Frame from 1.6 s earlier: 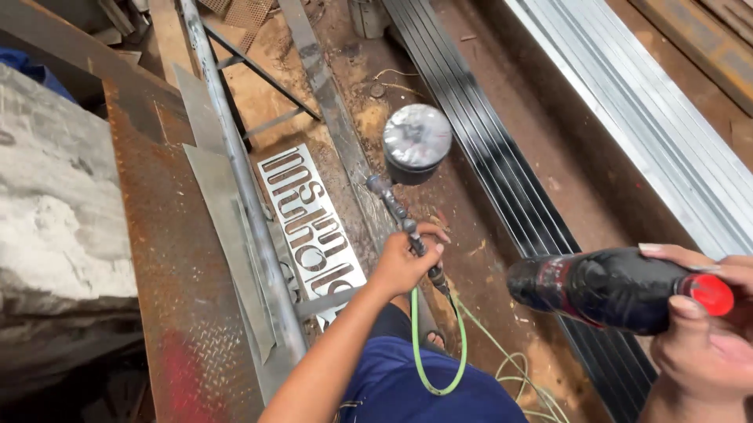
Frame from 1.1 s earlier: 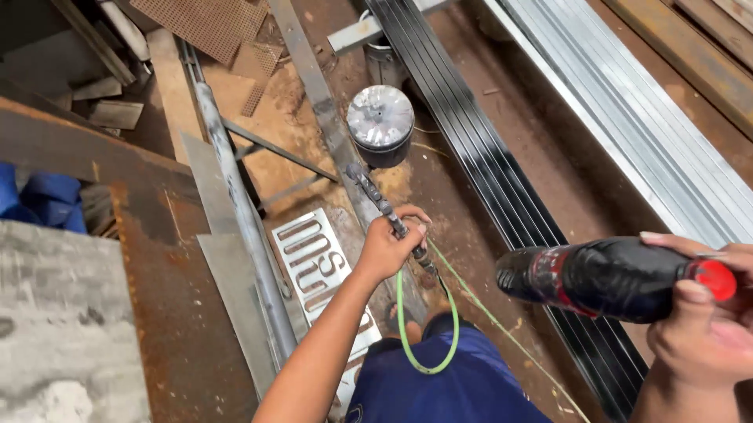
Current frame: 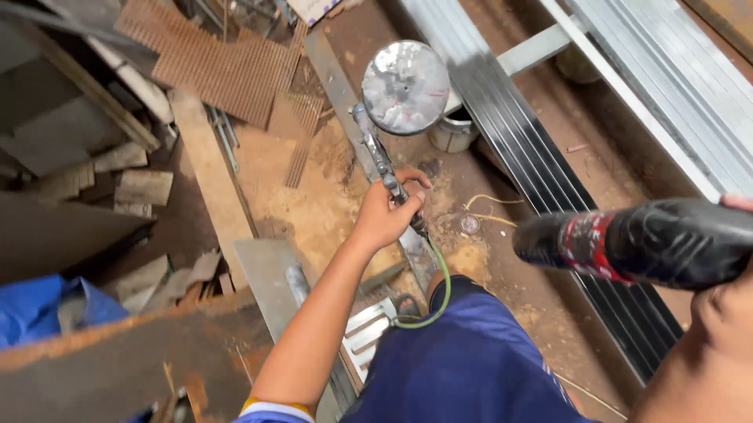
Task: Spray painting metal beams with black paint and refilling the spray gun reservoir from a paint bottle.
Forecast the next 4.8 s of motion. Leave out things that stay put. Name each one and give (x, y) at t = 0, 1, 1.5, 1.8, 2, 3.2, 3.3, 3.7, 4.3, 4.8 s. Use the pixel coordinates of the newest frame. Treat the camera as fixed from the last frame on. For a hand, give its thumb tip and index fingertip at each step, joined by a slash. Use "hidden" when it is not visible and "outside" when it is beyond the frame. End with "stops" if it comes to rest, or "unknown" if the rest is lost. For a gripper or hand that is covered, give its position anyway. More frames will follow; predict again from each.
metal spray gun with paint cup and green hose: (380, 155) outside outside outside outside (385, 93) stops
round paint-stained metal lid: (405, 86) outside outside outside (353, 6) (399, 100) (399, 101) (398, 100) (389, 86) (394, 96)
plastic soda bottle of black paint: (718, 282) (545, 10) (406, 6) (351, 5) (350, 32) (386, 111) stops
red bottle cap: outside outside outside outside (359, 27) hidden hidden hidden hidden (383, 100)
left hand: (419, 195)/(428, 189) (376, 3)/(380, 11) outside outside (328, 10)/(327, 5) (374, 101)/(380, 96) stops

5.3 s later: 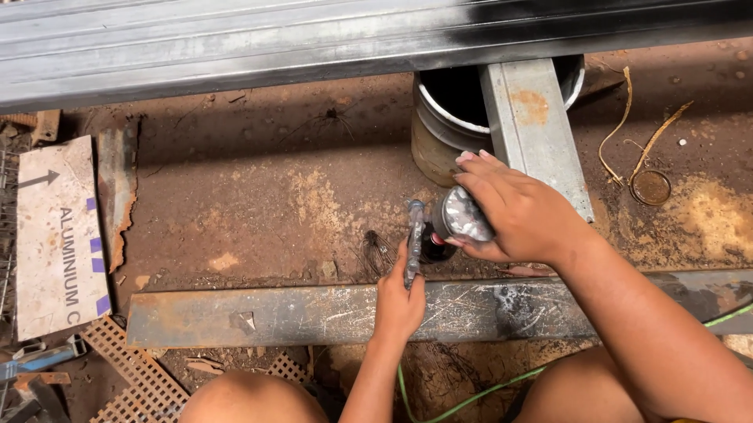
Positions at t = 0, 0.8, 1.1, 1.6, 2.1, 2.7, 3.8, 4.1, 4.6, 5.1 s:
metal spray gun with paint cup and green hose: (415, 233) (386, 222) (381, 224) stops
round paint-stained metal lid: (469, 215) (547, 158) stops
red bottle cap: (438, 239) (438, 239) (438, 239) (440, 231) (442, 233) (440, 232) (439, 236) (470, 214) hidden hidden
left hand: (420, 280)/(408, 246) (393, 268)/(372, 234) (391, 270)/(370, 238) (387, 273)/(372, 243) (389, 274)/(376, 245) (389, 274)/(375, 246) (387, 269)/(376, 241) (389, 268)/(378, 242) (391, 268)/(380, 242) (391, 266)/(384, 243)
right hand: (450, 243)/(458, 177) (515, 166)/(548, 127) (496, 186)/(529, 125) (433, 242)/(449, 220) (445, 244)/(444, 228) (437, 245)/(439, 225) (443, 245)/(431, 220) (467, 220)/(462, 201) (472, 311)/(469, 294) (473, 315)/(468, 292)

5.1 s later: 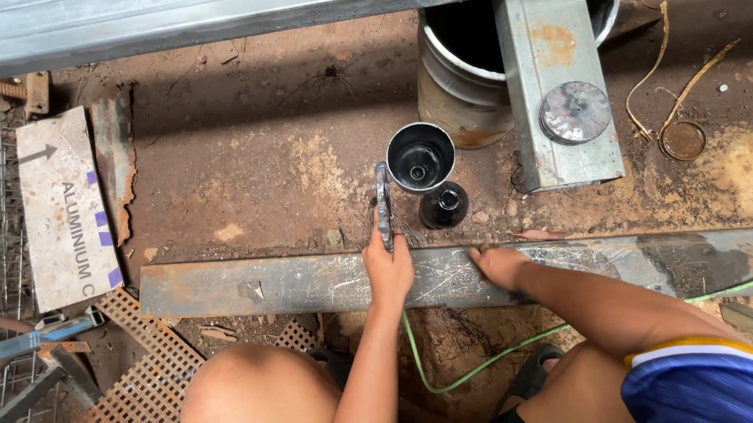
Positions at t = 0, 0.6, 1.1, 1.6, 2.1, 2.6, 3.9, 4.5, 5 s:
metal spray gun with paint cup and green hose: (384, 193) (379, 194) (377, 195) (380, 195) (383, 193) (382, 193) (344, 204) stops
plastic soda bottle of black paint: (445, 206) (445, 206) (445, 206) (445, 206) (445, 206) (445, 206) (444, 191) (452, 227) (457, 223)
red bottle cap: hidden (449, 218) (449, 199) (450, 195) (457, 196) (452, 197) (399, 156) (451, 153) (465, 147)
left hand: (400, 235)/(392, 211) (398, 235)/(398, 220) (397, 236)/(402, 230) (398, 234)/(401, 225) (400, 234)/(396, 216) (398, 233)/(395, 215) (367, 238)/(374, 247) stops
right hand: (486, 283)/(481, 260) (456, 241)/(448, 220) (450, 210)/(445, 196) (441, 209)/(452, 191) (442, 206)/(461, 194) (443, 207)/(462, 198) (426, 211)/(440, 165) (431, 193)/(450, 189) (436, 197)/(459, 189)

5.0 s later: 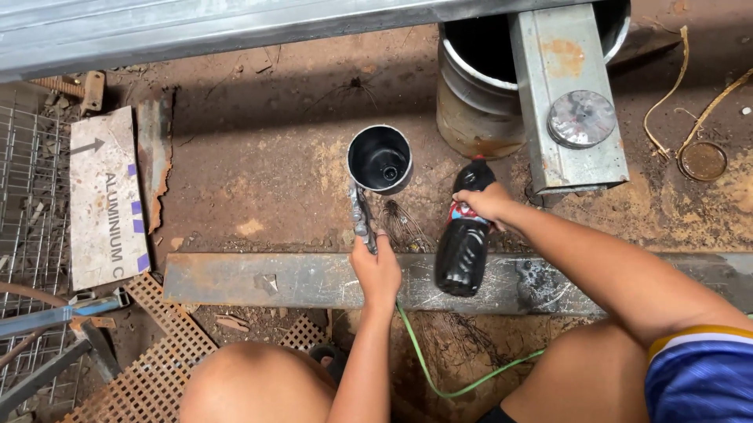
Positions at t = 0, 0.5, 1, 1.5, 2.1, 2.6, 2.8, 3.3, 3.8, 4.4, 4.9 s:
metal spray gun with paint cup and green hose: (361, 200) (358, 201) (353, 198) (359, 199) (358, 199) (355, 197) (346, 199) (358, 198) (369, 196) (380, 193) (374, 194)
plastic soda bottle of black paint: (467, 226) (469, 226) (467, 227) (470, 226) (470, 227) (458, 224) (455, 210) (455, 202) (438, 196) (451, 198) (446, 201)
red bottle cap: (479, 156) (475, 152) (481, 160) (477, 152) (408, 178) (383, 196) (440, 134) (455, 192) (430, 185) (453, 189) (445, 191)
left hand: (381, 233)/(387, 243) (378, 235)/(386, 246) (376, 231)/(381, 242) (378, 233)/(384, 243) (377, 231)/(383, 240) (379, 232)/(382, 242) (371, 231)/(376, 242) (382, 230)/(388, 241) (386, 230)/(394, 239) (398, 228)/(403, 238) (394, 228)/(399, 237)
right hand: (448, 202)/(472, 197) (451, 202)/(475, 194) (451, 202)/(474, 201) (452, 203)/(481, 194) (443, 230)/(457, 199) (432, 234)/(442, 195) (434, 206)/(464, 180) (453, 226)/(465, 178) (442, 220)/(435, 171) (438, 200)/(462, 181) (443, 199)/(440, 180)

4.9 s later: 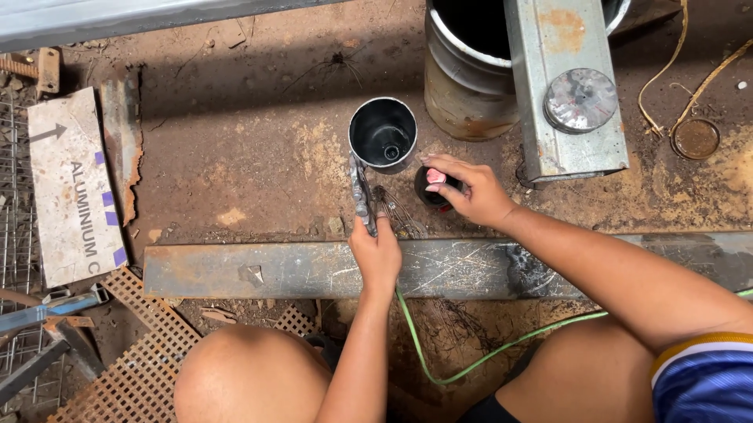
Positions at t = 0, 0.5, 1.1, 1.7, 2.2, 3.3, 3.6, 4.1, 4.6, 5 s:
metal spray gun with paint cup and green hose: (360, 181) (366, 180) (368, 179) (371, 179) (371, 178) (367, 182) (368, 183) (361, 183) (356, 185) (346, 190)
red bottle cap: (435, 176) (430, 177) (437, 174) (433, 177) (432, 175) (527, 135) (554, 151) (556, 158) stops
right hand: (433, 185)/(429, 165) (426, 194)/(441, 172) (438, 182)/(434, 169) (430, 192)/(427, 166) (430, 184)/(426, 159) (513, 151)/(523, 119) (548, 164)/(554, 134) (471, 225)/(463, 197) (444, 223)/(468, 165) (430, 212)/(445, 165)

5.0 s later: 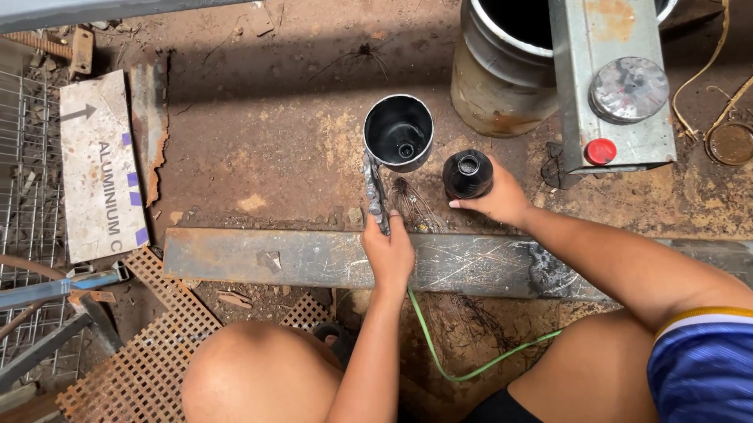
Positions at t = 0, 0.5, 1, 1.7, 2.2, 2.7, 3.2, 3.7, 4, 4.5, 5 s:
metal spray gun with paint cup and green hose: (374, 180) (370, 182) (388, 190) (400, 205) (401, 206) (402, 207) (403, 206) (401, 207) (402, 206) (402, 206) (397, 199)
plastic soda bottle of black paint: (468, 176) (468, 172) (487, 186) (526, 216) (545, 221) (553, 225) (555, 224) (551, 223) (551, 223) (552, 220) (528, 206)
left hand: (395, 214)/(402, 226) (393, 218)/(399, 226) (404, 230)/(388, 201) (409, 245)/(395, 221) (411, 240)/(392, 213) (412, 239)/(394, 213) (413, 238)/(395, 213) (413, 238)/(394, 213) (413, 239)/(394, 213) (414, 238)/(394, 213) (411, 231)/(391, 206)
right hand: (454, 207)/(472, 161) (455, 195)/(472, 157) (467, 209)/(485, 163) (505, 243)/(506, 185) (521, 246)/(517, 186) (530, 247)/(531, 196) (534, 248)/(541, 197) (531, 247)/(541, 197) (531, 246)/(540, 198) (532, 245)/(542, 197) (507, 231)/(511, 173)

